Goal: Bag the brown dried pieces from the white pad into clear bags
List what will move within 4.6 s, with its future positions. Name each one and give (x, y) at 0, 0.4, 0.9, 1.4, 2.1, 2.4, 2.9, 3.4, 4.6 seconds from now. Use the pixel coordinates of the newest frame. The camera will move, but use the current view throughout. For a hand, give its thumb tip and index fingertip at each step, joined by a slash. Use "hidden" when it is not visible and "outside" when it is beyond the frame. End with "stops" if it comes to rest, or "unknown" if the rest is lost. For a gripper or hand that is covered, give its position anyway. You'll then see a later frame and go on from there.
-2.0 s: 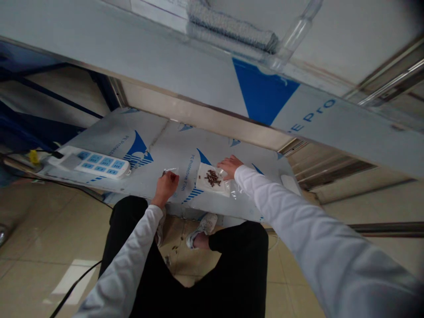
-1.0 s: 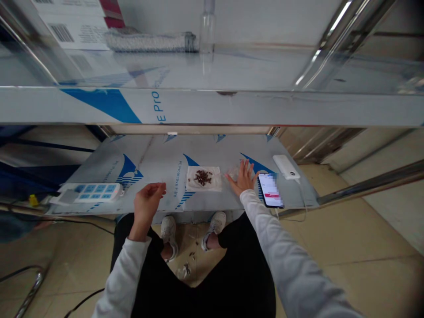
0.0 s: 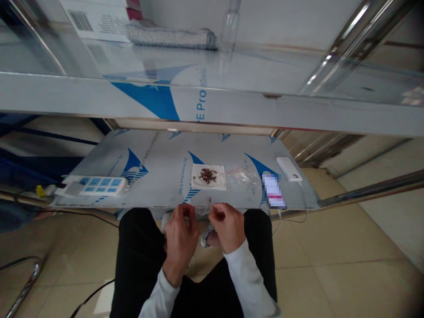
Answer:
small clear zip bag: (202, 210) (203, 209) (196, 206) (213, 173) (204, 172) (205, 174) (214, 175) (223, 177) (208, 178)
left hand: (193, 209)/(192, 212) (193, 209)/(193, 211) (184, 202)/(182, 203) (162, 208)/(164, 208) (158, 214)/(160, 214) (161, 193)/(160, 190) (176, 158)/(175, 155) (179, 152)/(176, 148) (204, 179)/(205, 180)
right hand: (213, 211)/(209, 211) (195, 222)/(200, 193) (191, 211)/(191, 200) (210, 177)/(211, 170) (211, 176)/(207, 171) (212, 177)/(206, 169) (217, 181)/(216, 174) (225, 183)/(224, 176) (203, 187)/(207, 172)

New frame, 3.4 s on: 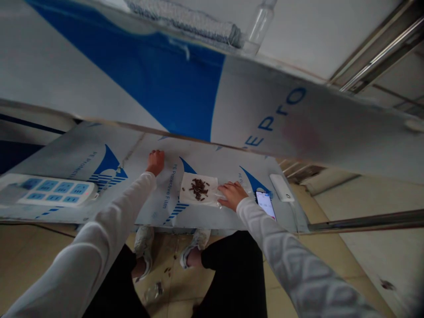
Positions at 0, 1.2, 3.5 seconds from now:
small clear zip bag: (217, 193) (202, 195) (220, 193)
bunch of clear zip bags: (237, 195) (237, 195) (257, 196)
left hand: (169, 157)/(166, 152) (198, 198)/(197, 198) (221, 194)/(217, 188)
right hand: (219, 200)/(219, 191) (195, 206)/(201, 188) (258, 193)/(260, 190)

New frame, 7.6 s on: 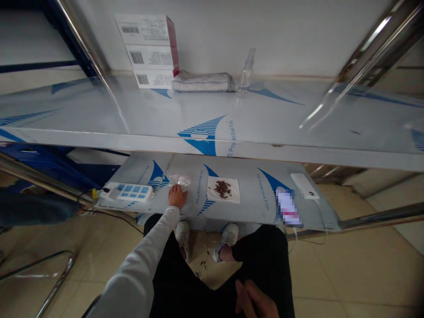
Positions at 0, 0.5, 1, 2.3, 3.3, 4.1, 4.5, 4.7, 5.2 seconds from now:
small clear zip bag: hidden (178, 182) (205, 212) (224, 239) (226, 238) (227, 237) (206, 245) (200, 247) (193, 243)
left hand: (186, 190)/(181, 186) (181, 182)/(182, 181) (204, 212)/(203, 211) (224, 239)/(227, 240) (236, 253)/(232, 224) (229, 243)/(228, 232) (214, 246)/(210, 241) (209, 245)/(205, 243) (201, 240)/(198, 238)

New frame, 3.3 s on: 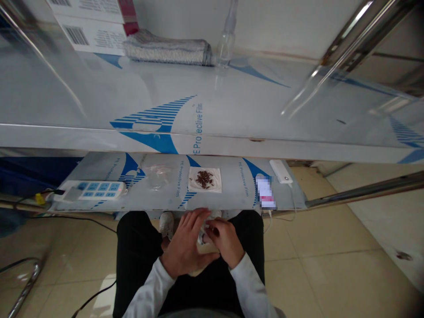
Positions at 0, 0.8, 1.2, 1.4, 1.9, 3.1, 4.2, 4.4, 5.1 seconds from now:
small clear zip bag: (205, 233) (206, 231) (186, 241) (179, 243) (172, 239) (202, 213) (187, 217) (186, 217) (192, 217)
pinch of brown dried pieces: hidden hidden hidden hidden (207, 176) (202, 210) hidden hidden hidden
left hand: (214, 248)/(211, 219) (208, 236)/(208, 226) (194, 240)/(190, 236) (188, 240)/(184, 238) (180, 236)/(177, 234) (206, 212)/(208, 206) (195, 214)/(192, 213) (194, 214)/(191, 213) (199, 216)/(196, 213)
right hand: (208, 229)/(202, 226) (204, 235)/(202, 229) (207, 183)/(205, 176) (207, 181)/(205, 178) (208, 177)/(205, 176) (200, 212)/(201, 210) (213, 183)/(211, 182) (213, 181)/(211, 179) (202, 200)/(201, 198)

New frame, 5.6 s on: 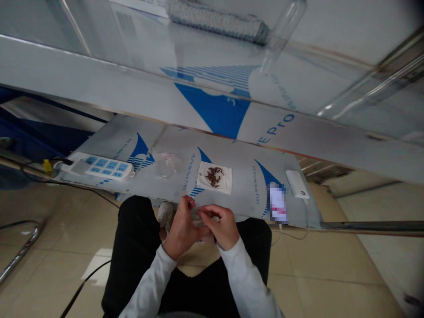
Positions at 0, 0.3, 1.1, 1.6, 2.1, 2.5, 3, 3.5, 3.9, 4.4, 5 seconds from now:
small clear zip bag: (197, 215) (201, 220) (205, 225) (208, 225) (206, 226) (207, 227) (208, 225) (218, 225) (238, 210) (250, 189) (246, 187)
small clear zip bag: hidden hidden hidden hidden hidden hidden hidden hidden hidden (171, 171) (195, 190)
left hand: (206, 221)/(196, 207) (196, 219)/(196, 217) (206, 226)/(206, 222) (207, 225)/(206, 222) (209, 227)/(207, 225) (210, 227)/(209, 225) (210, 220)/(214, 221) (221, 219)/(219, 219) (194, 187)/(192, 184) (172, 171)/(168, 169) (191, 196)/(186, 192)
right hand: (199, 216)/(197, 213) (207, 224)/(206, 213) (213, 228)/(212, 228) (218, 225)/(216, 226) (215, 226)/(212, 226) (215, 225)/(212, 225) (217, 221)/(215, 223) (228, 222)/(222, 220) (249, 198)/(248, 193) (243, 194)/(247, 186) (202, 191)/(199, 192)

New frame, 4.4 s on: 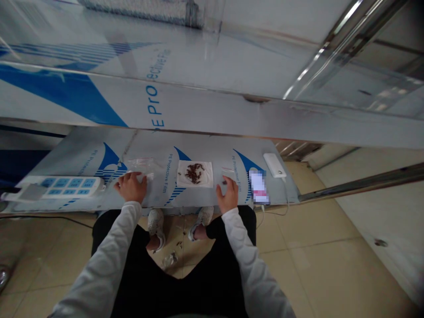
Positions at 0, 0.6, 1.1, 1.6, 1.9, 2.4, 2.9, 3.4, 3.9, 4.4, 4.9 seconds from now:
small clear zip bag: (144, 178) (166, 192) (169, 207) (178, 222) (178, 219) (166, 218) (165, 213) (173, 206) (174, 213) (169, 214) (169, 213)
pinch of brown dried pieces: hidden hidden hidden hidden hidden hidden (196, 174) (167, 203) (169, 210) (170, 216) (171, 214)
left hand: (145, 177)/(141, 176) (161, 199)/(157, 197) (167, 208)/(171, 209) (176, 225)/(174, 224) (183, 221)/(184, 207) (175, 216)/(168, 213) (174, 210)/(168, 208) (183, 205)/(177, 200) (179, 215)/(178, 209) (179, 211)/(172, 209) (179, 210)/(172, 207)
right hand: (220, 185)/(223, 177) (172, 192)/(172, 194) (177, 219)/(174, 211) (186, 210)/(183, 212) (181, 216)/(182, 214) (193, 181)/(193, 179) (197, 175)/(194, 174) (170, 201)/(168, 195) (172, 215)/(167, 220) (203, 183)/(200, 180) (200, 177)/(199, 176)

